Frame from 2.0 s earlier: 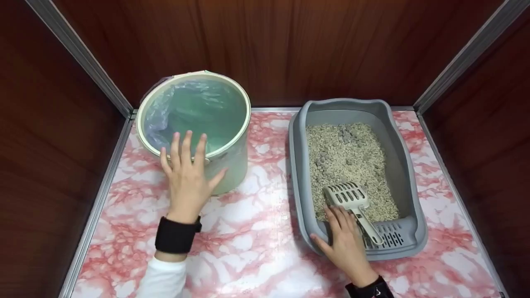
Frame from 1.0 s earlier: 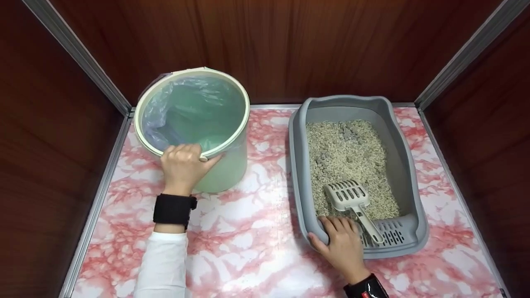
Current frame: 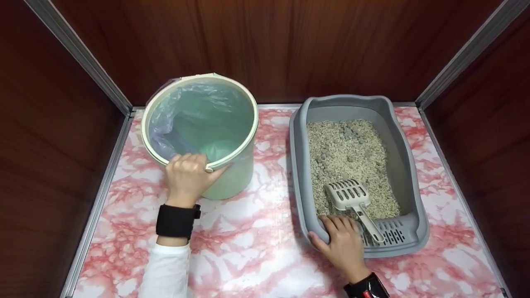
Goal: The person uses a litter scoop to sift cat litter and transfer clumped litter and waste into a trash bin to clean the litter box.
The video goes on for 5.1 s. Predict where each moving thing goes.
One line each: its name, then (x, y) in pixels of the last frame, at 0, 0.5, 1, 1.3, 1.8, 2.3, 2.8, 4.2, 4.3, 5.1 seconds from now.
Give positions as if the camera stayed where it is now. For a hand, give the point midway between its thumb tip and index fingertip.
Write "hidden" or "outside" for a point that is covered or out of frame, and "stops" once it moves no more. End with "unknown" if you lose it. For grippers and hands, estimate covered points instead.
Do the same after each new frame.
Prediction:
green trash bin with plastic liner: (202, 132) (207, 140) (216, 150) (219, 156) (226, 166) (228, 170) stops
white slotted litter scoop: (352, 202) (352, 202) (352, 202) (352, 202) (352, 202) (352, 202) (353, 201) (360, 189) (359, 185) (335, 191)
left hand: (220, 166) (226, 178) (235, 193) (240, 204) (247, 220) (250, 225) (249, 225) (250, 223) (250, 222) (281, 210)
right hand: (318, 222) (318, 222) (319, 222) (318, 222) (319, 222) (325, 217) (368, 210) (378, 214) (378, 210) (358, 215)

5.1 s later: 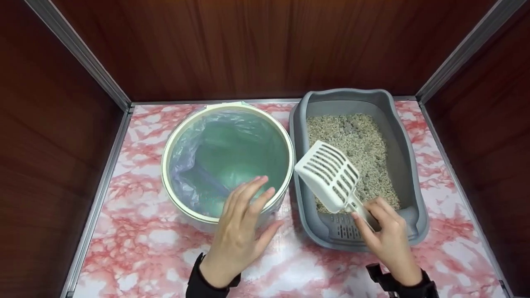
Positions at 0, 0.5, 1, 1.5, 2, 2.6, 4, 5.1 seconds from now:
white slotted litter scoop: (335, 185) (321, 211) (313, 237) (312, 248) (311, 241) (305, 232) (328, 217) (385, 174)
left hand: (281, 204) (291, 211) (296, 215) (294, 224) (287, 224) (275, 228) (240, 202) (179, 168)
right hand: (358, 208) (348, 228) (342, 247) (339, 250) (345, 236) (346, 231) (367, 222) (417, 186)

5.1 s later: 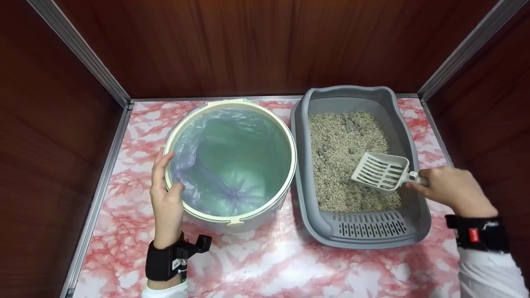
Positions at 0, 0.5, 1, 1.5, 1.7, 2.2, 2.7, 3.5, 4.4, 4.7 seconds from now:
white slotted litter scoop: (388, 172) (392, 175) (393, 179) (387, 181) (381, 183) (367, 184) (352, 181) (334, 176) (346, 154) (350, 149)
right hand: (420, 185) (421, 176) (419, 174) (413, 177) (407, 179) (392, 185) (374, 186) (354, 182) (365, 175) (368, 172)

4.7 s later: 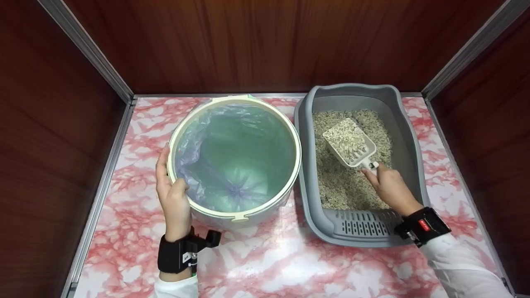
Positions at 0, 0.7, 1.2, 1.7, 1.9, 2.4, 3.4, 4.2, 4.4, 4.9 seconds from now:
white slotted litter scoop: (354, 147) (365, 138) (372, 132) (379, 131) (379, 131) (367, 138) (362, 147) (369, 143) stops
right hand: (372, 170) (378, 164) (384, 159) (386, 159) (386, 158) (388, 161) (380, 168) (392, 168) stops

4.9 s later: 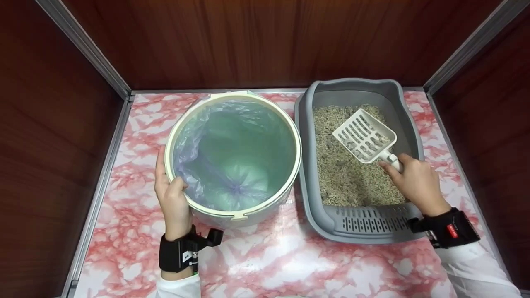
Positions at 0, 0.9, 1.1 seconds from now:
white slotted litter scoop: (369, 140) (374, 128) (364, 121)
right hand: (394, 165) (405, 153) (398, 147)

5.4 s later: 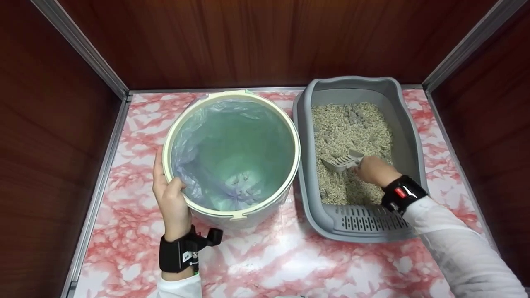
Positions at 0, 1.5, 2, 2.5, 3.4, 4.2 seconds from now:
white slotted litter scoop: (344, 162) (328, 137) (329, 129) (334, 114) (357, 101) (366, 104)
right hand: (360, 169) (338, 145) (337, 142) (343, 135) (359, 127) (373, 130)

